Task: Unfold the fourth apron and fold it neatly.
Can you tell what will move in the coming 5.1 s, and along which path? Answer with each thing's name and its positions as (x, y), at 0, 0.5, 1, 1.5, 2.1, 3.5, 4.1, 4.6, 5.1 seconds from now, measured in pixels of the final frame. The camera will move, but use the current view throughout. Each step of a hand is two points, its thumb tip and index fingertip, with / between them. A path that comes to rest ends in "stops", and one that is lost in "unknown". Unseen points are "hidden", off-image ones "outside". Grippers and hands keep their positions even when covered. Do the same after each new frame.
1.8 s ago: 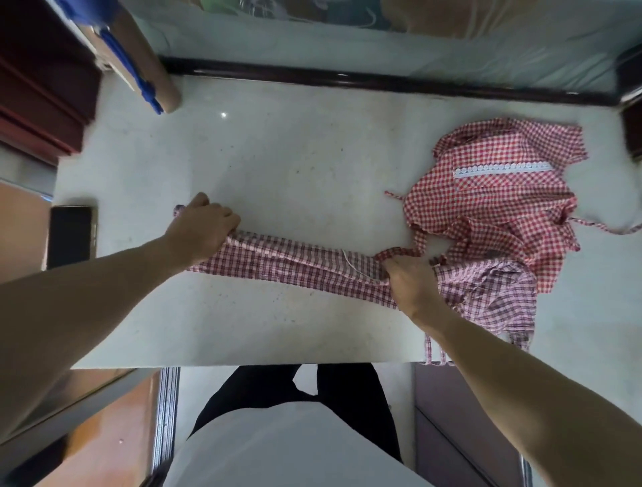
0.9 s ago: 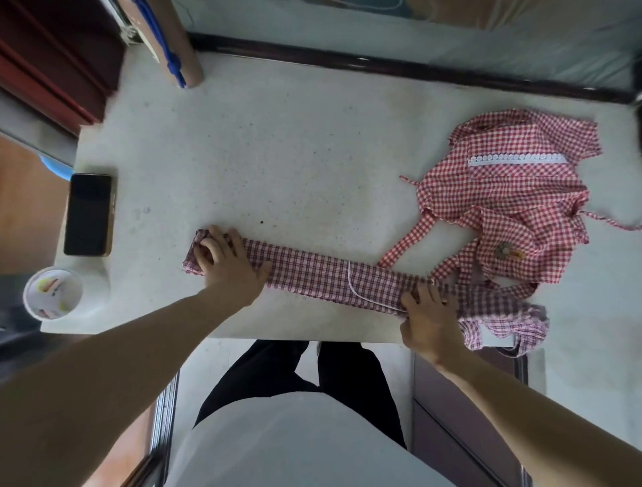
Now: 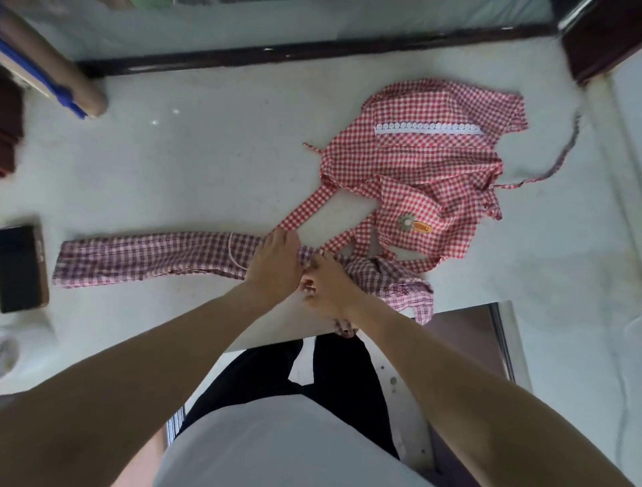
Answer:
dark purple plaid apron: (241, 256) (249, 258) (255, 257) (257, 258) (260, 256) (317, 252) stops
left hand: (295, 259)/(291, 244) (331, 259)/(284, 236) (331, 260)/(281, 232) (331, 264)/(282, 231) (344, 253)/(281, 232) (414, 265)/(405, 243) (408, 266)/(405, 256) (409, 258)/(403, 267) (408, 270)/(401, 267)
right hand: (305, 296)/(303, 291) (404, 299)/(418, 276) (450, 278)/(449, 266) (472, 279)/(489, 288) (552, 245)/(547, 240) (519, 247)/(533, 216) (519, 241)/(531, 237) (544, 276)/(541, 262) (436, 262)/(432, 235)

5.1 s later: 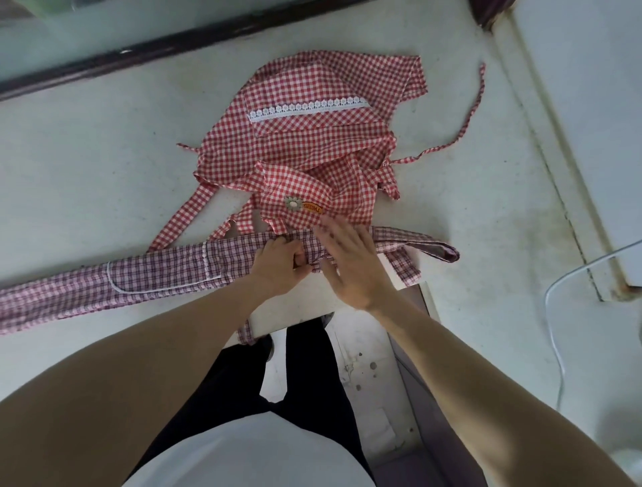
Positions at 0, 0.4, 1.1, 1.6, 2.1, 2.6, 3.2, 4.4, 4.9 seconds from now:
dark purple plaid apron: (191, 267) (190, 266) (191, 266) (162, 272) (158, 273) (163, 269) (192, 264) (177, 258) (176, 268)
left hand: (309, 267)/(297, 265) (307, 246)/(295, 263) (319, 248)/(296, 250) (233, 258)/(222, 262) (225, 280)/(221, 274) (240, 269)/(223, 262) (297, 246)/(291, 233) (335, 240)/(333, 236) (304, 249)/(301, 225)
right hand: (325, 256)/(321, 227) (398, 256)/(392, 242) (436, 247)/(433, 232) (301, 257)/(317, 253) (276, 271)/(279, 274) (346, 234)/(351, 252) (428, 215)/(419, 240) (352, 239)/(349, 234) (339, 236)/(357, 251)

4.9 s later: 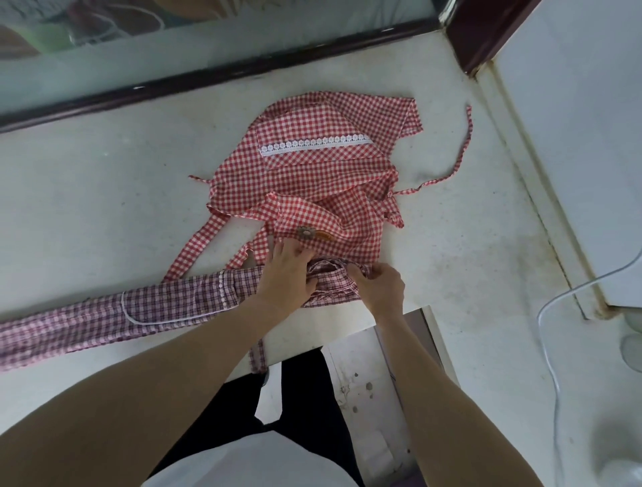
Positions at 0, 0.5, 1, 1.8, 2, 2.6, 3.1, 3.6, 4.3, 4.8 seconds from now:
dark purple plaid apron: (191, 299) (182, 303) (139, 315) (108, 323) (102, 326) (99, 325) (103, 326) (106, 327) (117, 354) (112, 355)
left hand: (315, 277)/(311, 254) (315, 293)/(309, 285) (262, 310)/(273, 302) (233, 269)/(252, 278) (235, 270)/(254, 286) (215, 277)/(216, 269) (218, 287)/(214, 293) (219, 309)/(218, 301) (200, 290)/(234, 304) (192, 319)/(182, 309)
right hand: (348, 264)/(365, 277) (338, 264)/(352, 268) (268, 279)/(282, 274) (241, 276)/(255, 278) (233, 276)/(219, 286) (244, 319)/(260, 276) (249, 300)/(275, 284) (249, 301)/(268, 308) (198, 317)/(194, 310) (216, 315)/(236, 315)

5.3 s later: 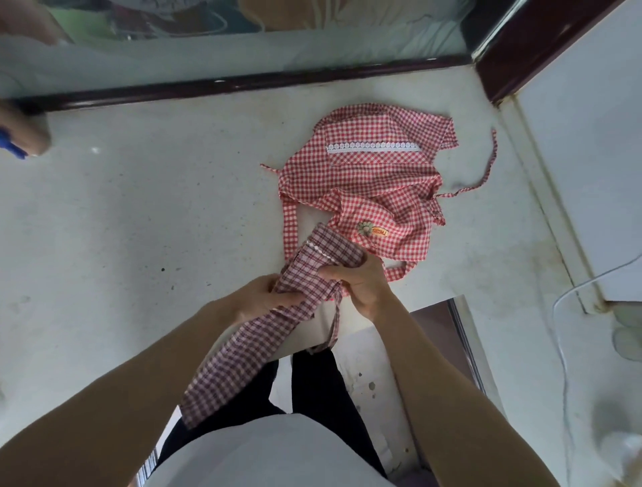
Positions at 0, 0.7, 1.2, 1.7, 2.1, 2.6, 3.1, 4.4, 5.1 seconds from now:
dark purple plaid apron: (273, 323) (411, 210) (433, 178) (437, 178) (430, 185) (439, 183) (446, 211) (442, 189) (456, 160)
left hand: (307, 297)/(302, 285) (387, 186)/(403, 189) (430, 191)/(413, 191) (443, 167)/(436, 159) (462, 112)/(439, 126) (470, 133)/(447, 141) (426, 146)/(442, 174) (473, 155)/(461, 127) (430, 191)/(426, 195)
right hand: (317, 279)/(324, 254) (431, 198)/(447, 157) (434, 176)/(474, 123) (458, 139)/(459, 117) (442, 155)/(520, 73) (495, 125)/(466, 115) (484, 152)/(498, 126) (453, 169)/(453, 130) (477, 150)/(507, 99)

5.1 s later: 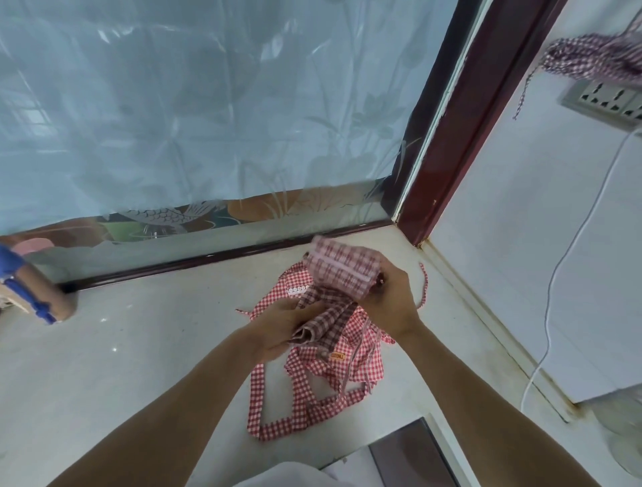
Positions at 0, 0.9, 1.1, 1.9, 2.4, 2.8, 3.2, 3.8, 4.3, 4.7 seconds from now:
dark purple plaid apron: (335, 286) (315, 287) (321, 294) (316, 301) (305, 294) (313, 294) (316, 299) (320, 308) (336, 320) (303, 360)
left hand: (323, 307)/(329, 312) (311, 300)/(322, 293) (314, 296)/(332, 299) (312, 307)/(321, 297) (296, 298)/(315, 293) (309, 289)/(322, 292) (314, 290)/(327, 296) (310, 290)/(345, 295) (334, 299)/(322, 300) (277, 316)/(297, 321)
right hand: (343, 279)/(348, 251) (363, 290)/(362, 280) (364, 299)/(363, 294) (353, 303)/(353, 305) (366, 301)/(360, 299) (341, 297)/(342, 290) (352, 295)/(348, 304) (333, 293)/(343, 296) (332, 303)/(340, 313) (308, 352)/(313, 355)

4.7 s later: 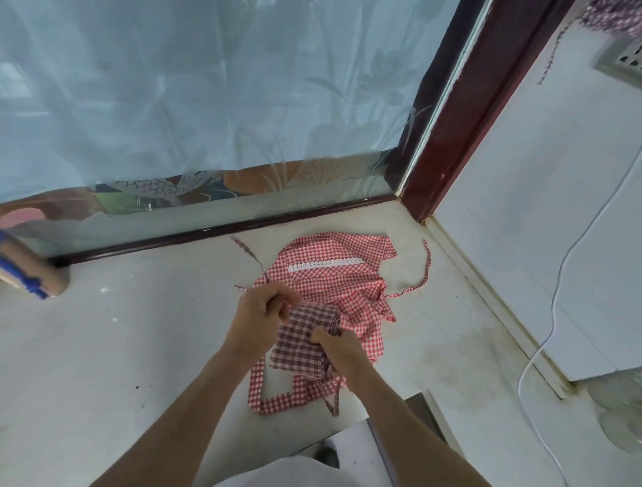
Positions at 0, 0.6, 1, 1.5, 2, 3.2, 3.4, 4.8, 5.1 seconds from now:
dark purple plaid apron: (303, 341) (211, 396) (206, 387) (214, 399) (213, 401) (203, 407) stops
left hand: (277, 298)/(298, 303) (228, 391)/(238, 381) (245, 387)/(241, 386) (227, 387)/(232, 370) (193, 374)/(198, 357) (190, 394)/(201, 372) (191, 383)/(190, 377) (197, 390)/(205, 393) (192, 393)/(187, 408)
right hand: (308, 333)/(314, 336) (225, 405)/(234, 404) (240, 258)/(246, 266) (229, 389)/(228, 389) (221, 379)/(220, 387) (211, 380)/(209, 378) (211, 381)/(210, 381) (204, 380)/(216, 388) (196, 415)/(209, 396)

